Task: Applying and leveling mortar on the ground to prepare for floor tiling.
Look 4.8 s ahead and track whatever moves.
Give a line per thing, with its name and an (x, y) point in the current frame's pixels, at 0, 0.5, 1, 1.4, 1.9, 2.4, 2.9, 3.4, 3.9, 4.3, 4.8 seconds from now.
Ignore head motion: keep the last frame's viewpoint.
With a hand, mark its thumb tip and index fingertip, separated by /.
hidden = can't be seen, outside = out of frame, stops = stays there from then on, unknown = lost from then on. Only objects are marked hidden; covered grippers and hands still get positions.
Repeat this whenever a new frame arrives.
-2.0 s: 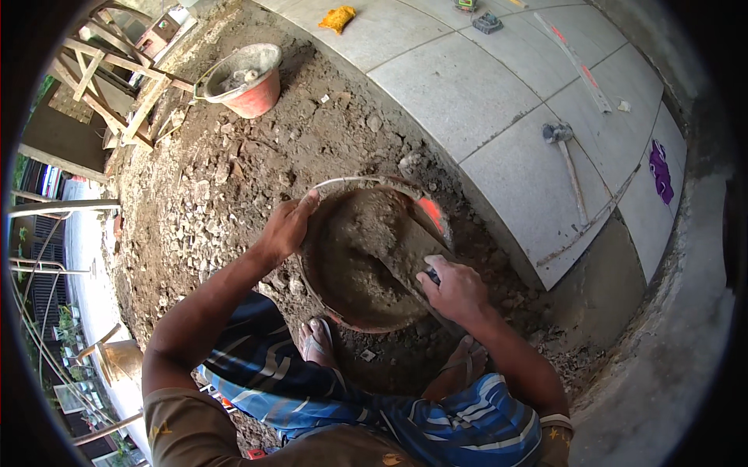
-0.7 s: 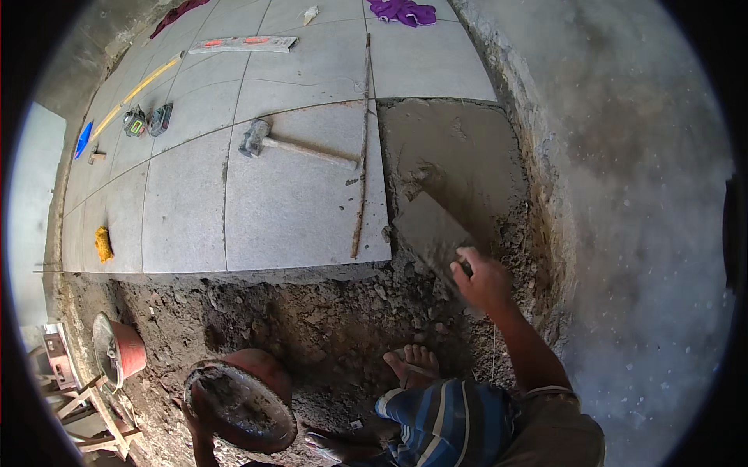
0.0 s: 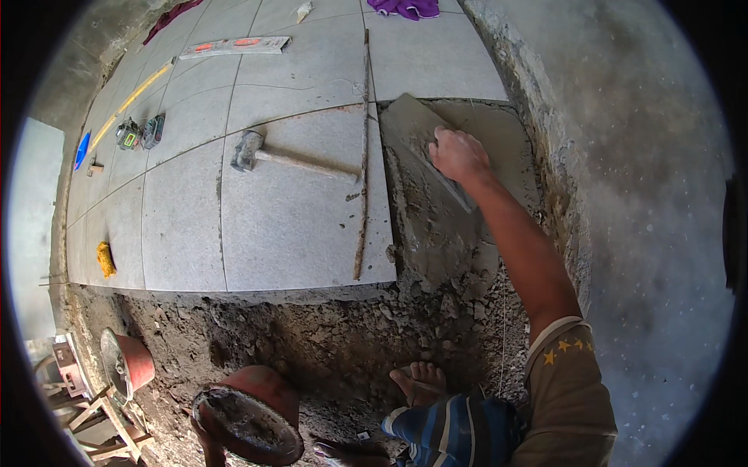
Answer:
rectangular steel trowel: (430, 146) (432, 176) (443, 183) (423, 169) (429, 185) (460, 179) (445, 179) (439, 199) (420, 188) (406, 151) (415, 222)
right hand: (435, 146)/(445, 143) (422, 156)/(427, 167) (432, 158)/(437, 167) (416, 153)/(424, 152) (427, 163)/(434, 166) (456, 154)/(461, 157) (450, 181)/(459, 180) (440, 187)/(448, 183) (414, 190)/(418, 176) (386, 152)/(389, 145) (394, 226)/(394, 227)

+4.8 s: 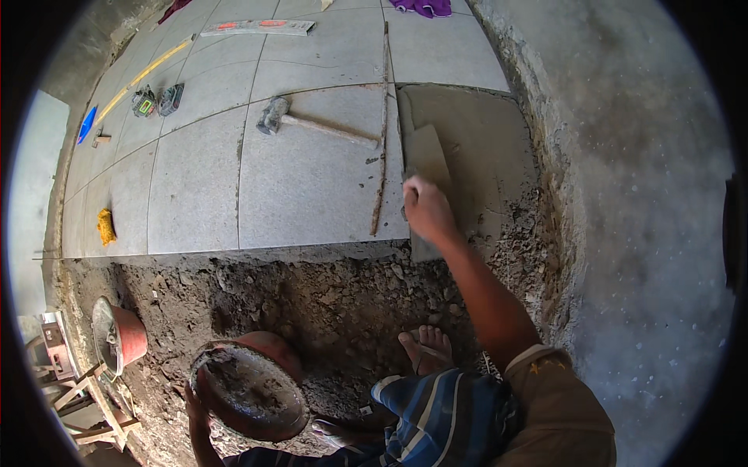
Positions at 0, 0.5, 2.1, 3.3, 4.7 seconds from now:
rectangular steel trowel: (428, 187) (429, 154) (477, 156) (478, 245) (328, 319)
red mortar bucket: (249, 385) (248, 384) (241, 389) (239, 388) (266, 390)
left hand: (183, 386)/(191, 381) (183, 385)/(198, 387) (182, 383)/(186, 383) (176, 383)/(186, 383) (209, 392)/(223, 397)
right hand: (409, 189)/(408, 191) (414, 159)/(415, 161) (466, 141)/(463, 141) (483, 257)/(488, 243) (339, 338)/(336, 327)

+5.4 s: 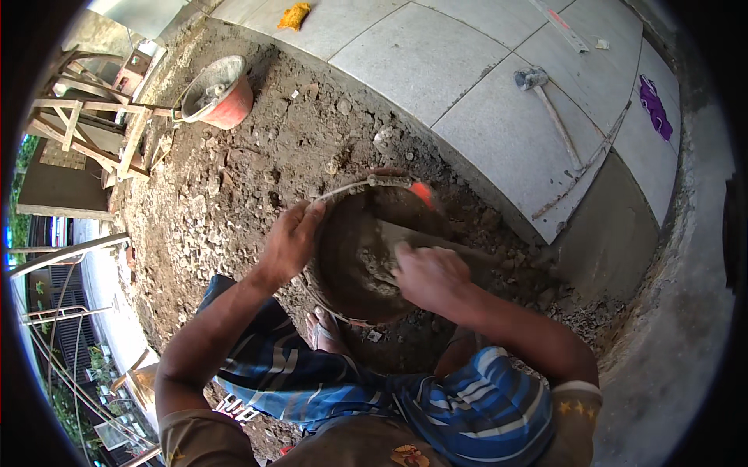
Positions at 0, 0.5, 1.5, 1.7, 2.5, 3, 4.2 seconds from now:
rectangular steel trowel: (435, 255) (440, 267) (584, 350) (567, 333) (449, 261) (419, 264) (579, 343)
red mortar bucket: (376, 250) (384, 251) (296, 226) (331, 237) (353, 240) (358, 241) (302, 226)
left hand: (317, 204)/(317, 221) (331, 216)/(334, 230) (244, 182)/(246, 187) (267, 191)/(269, 182) (304, 185)/(300, 212) (309, 183)/(308, 210) (244, 172)/(245, 196)
right hand: (404, 274)/(418, 260) (411, 290)/(423, 272) (597, 350)/(593, 352) (576, 330)/(577, 326) (433, 291)/(444, 280) (396, 291)/(405, 272) (575, 360)/(568, 357)

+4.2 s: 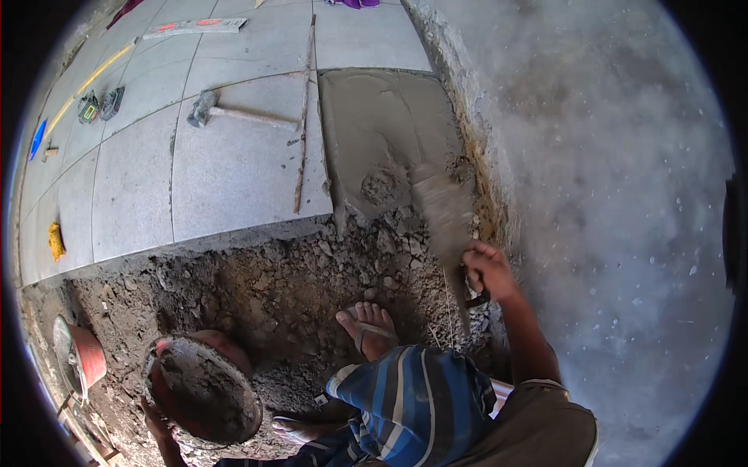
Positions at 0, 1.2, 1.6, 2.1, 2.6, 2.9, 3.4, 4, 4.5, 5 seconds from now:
rectangular steel trowel: (451, 239) (463, 235) (445, 173) (457, 221) (404, 210) (438, 234) (278, 293) (267, 337) (325, 319) (467, 258)
red mortar bucket: (203, 386) (202, 395) (200, 395) (204, 397) (212, 388) (209, 388) (227, 373) (232, 374) (218, 378) (202, 383)
left hand: (139, 398)/(158, 410) (139, 395)/(146, 394) (139, 391)/(145, 392) (141, 397)/(146, 396) (143, 395)/(156, 391) (146, 394)/(151, 389) (162, 384)/(169, 393) (169, 381)/(178, 392) (154, 399)/(155, 392) (260, 336)/(256, 320)
right hand: (464, 255)/(457, 256) (466, 233)/(471, 231) (448, 166)/(452, 172) (458, 221)/(464, 220) (410, 215)/(420, 206) (443, 233)/(449, 226) (304, 305)/(288, 290) (271, 368)/(266, 351) (346, 332)/(341, 311) (470, 262)/(476, 250)

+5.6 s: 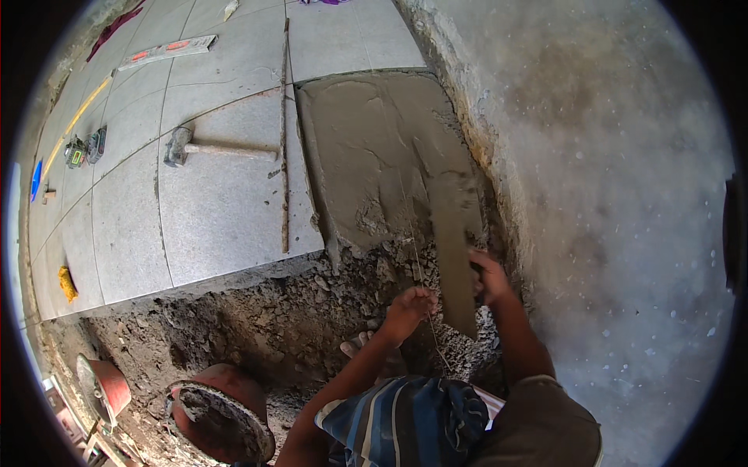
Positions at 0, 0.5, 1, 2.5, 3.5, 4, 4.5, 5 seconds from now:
rectangular steel trowel: (456, 257) (454, 230) (433, 150) (439, 136) (446, 153) (426, 137) (424, 137) (418, 123)
left hand: (431, 301)/(433, 296) (429, 299)/(436, 295) (421, 299)/(428, 298) (415, 302)/(422, 305) (426, 306)/(434, 300) stops
right hand: (475, 249)/(465, 255) (459, 242)/(471, 231) (435, 143)/(448, 141) (439, 118)/(447, 120) (448, 142)/(456, 147) (421, 118)/(432, 118) (424, 128)/(434, 130) (419, 114)/(431, 114)

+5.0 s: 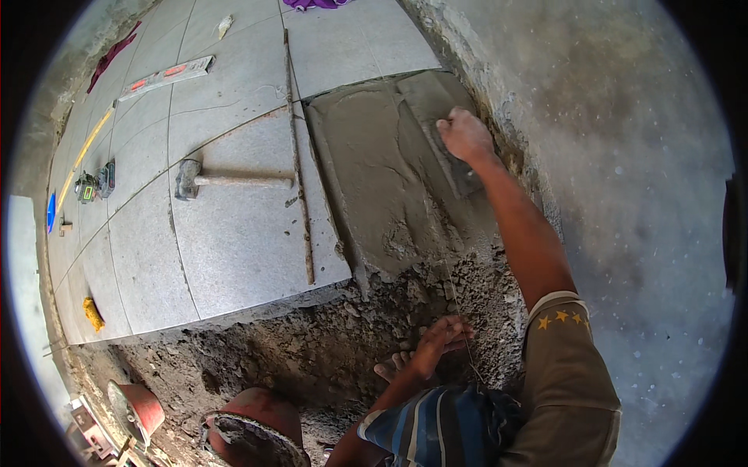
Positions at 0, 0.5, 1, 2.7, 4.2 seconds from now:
rectangular steel trowel: (439, 131) (424, 154) (419, 250) (441, 169) (420, 231)
thin guide string: (458, 313) (478, 321) (478, 334) stops
left hand: (455, 323)/(465, 319) (473, 336)/(480, 328) (467, 351)/(475, 344) (416, 372)/(423, 362) (412, 367)/(419, 360)
right hand: (440, 121)/(452, 119) (415, 139)/(423, 131) (438, 270)/(446, 253) (446, 168)/(456, 167) (430, 234)/(438, 226)

